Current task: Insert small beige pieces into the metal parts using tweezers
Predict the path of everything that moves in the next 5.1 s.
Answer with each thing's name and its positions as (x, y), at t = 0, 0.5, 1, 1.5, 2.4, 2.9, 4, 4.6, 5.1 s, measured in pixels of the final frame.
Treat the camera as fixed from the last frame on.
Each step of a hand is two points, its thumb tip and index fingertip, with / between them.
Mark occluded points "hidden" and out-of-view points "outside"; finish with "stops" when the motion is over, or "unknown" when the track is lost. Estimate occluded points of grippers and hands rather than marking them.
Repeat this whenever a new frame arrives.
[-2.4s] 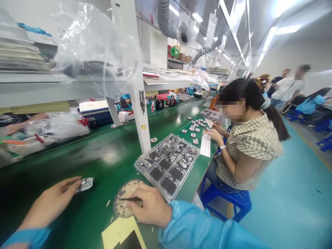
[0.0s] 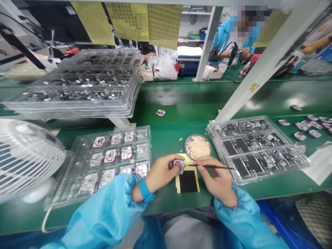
black tweezers: (212, 167) (203, 168) (207, 167) (209, 169) (242, 130) (216, 156) (200, 161) (198, 159) (198, 155)
small square metal casing: (179, 166) (178, 166) (180, 166) (181, 167) (180, 169) (182, 183) (178, 166) (181, 162) (183, 164)
small dark circuit module: hidden hidden hidden hidden (235, 131) (205, 155) (183, 168) (182, 161) (184, 163)
left hand: (181, 164)/(184, 160) (180, 165)/(184, 159) (181, 163)/(185, 157) (181, 163)/(186, 159) (187, 167)/(184, 166) (189, 169)/(188, 173) (179, 157)/(181, 159) (182, 169)/(183, 153) (183, 171)/(185, 155)
right hand: (200, 166)/(198, 165) (193, 169)/(190, 167) (196, 168)/(194, 165) (200, 171)/(199, 173) (234, 133)/(236, 131) (205, 158)/(200, 150) (188, 167)/(189, 170) (186, 162)/(188, 169) (189, 165)/(193, 166)

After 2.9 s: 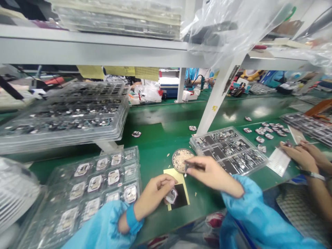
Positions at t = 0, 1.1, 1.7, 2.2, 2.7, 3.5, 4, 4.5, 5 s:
black tweezers: (196, 165) (186, 172) (184, 170) (184, 168) (185, 166) (184, 171) (185, 170) (186, 171) (183, 170)
small square metal casing: (171, 196) (167, 181) (169, 176) (171, 178) (172, 177) (167, 173) stops
small dark circuit module: (188, 165) (171, 181) (170, 175) (172, 177) (173, 176) (168, 173) stops
left hand: (176, 181)/(176, 186) (167, 171)/(169, 173) (170, 183)/(171, 167) (171, 184)/(172, 168) (173, 185)/(173, 168) (170, 178)/(169, 166) (167, 179)/(167, 164) stops
right hand: (188, 168)/(184, 161) (175, 180)/(177, 183) (173, 175)/(176, 182) (177, 178)/(181, 179) (176, 180)/(179, 181) (172, 175)/(176, 172) (173, 173)/(174, 173) stops

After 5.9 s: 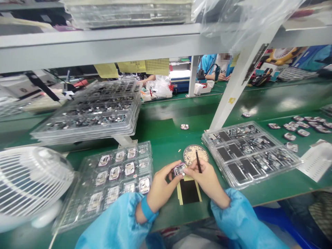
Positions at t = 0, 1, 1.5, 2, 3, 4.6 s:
black tweezers: (198, 162) (195, 165) (196, 167) (192, 167) (191, 170) (194, 170)
left hand: (181, 175)/(180, 162) (182, 175)/(180, 162) (184, 177)/(183, 164) (182, 176)/(184, 167) (179, 176)/(185, 171) (183, 174)/(184, 170)
right hand: (184, 169)/(192, 169) (183, 170)/(183, 165) (183, 172)/(184, 166) (180, 172)/(182, 169) (184, 174)/(182, 173) (190, 171)/(189, 172)

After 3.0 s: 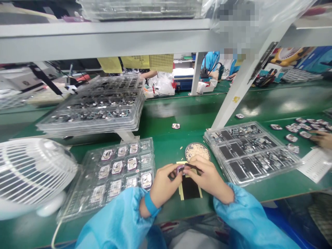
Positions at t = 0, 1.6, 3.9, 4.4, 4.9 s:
black tweezers: (193, 167) (196, 167) (213, 181) stops
small square metal casing: (180, 169) (184, 169) hidden hidden (170, 147)

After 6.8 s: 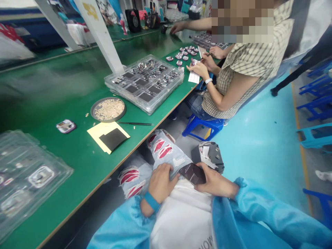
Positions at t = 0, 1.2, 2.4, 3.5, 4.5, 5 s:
black tweezers: (136, 124) (136, 124) (136, 124) (122, 104) (117, 109) (107, 113)
small square metal casing: (66, 127) (66, 127) (66, 127) (97, 128) (108, 132) (81, 135)
right hand: (197, 188)/(195, 166) (195, 186)/(188, 158) (155, 151)/(150, 151) (113, 113)/(115, 111) (109, 117)/(113, 115) (98, 120)/(103, 119)

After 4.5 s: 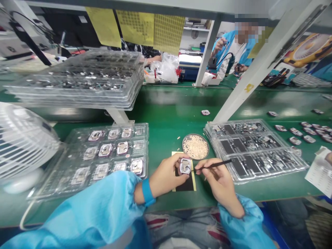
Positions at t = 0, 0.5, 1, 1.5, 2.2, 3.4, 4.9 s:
black tweezers: (214, 165) (201, 157) (197, 160) (203, 168) (205, 168) (209, 172) (222, 172)
small square metal casing: (185, 166) (173, 158) (174, 163) (177, 167) (178, 166) (183, 170) (183, 167)
left hand: (187, 177)/(190, 159) (182, 162)/(178, 153) (176, 161)/(178, 160) (179, 163)/(180, 161) (180, 165)/(182, 160) (191, 171)/(191, 164) (188, 161)/(188, 161)
right hand: (204, 168)/(207, 168) (193, 161)/(195, 159) (192, 162)/(192, 160) (194, 169)/(193, 166) (195, 169)/(194, 164) (197, 170)/(200, 168) (210, 172)/(213, 174)

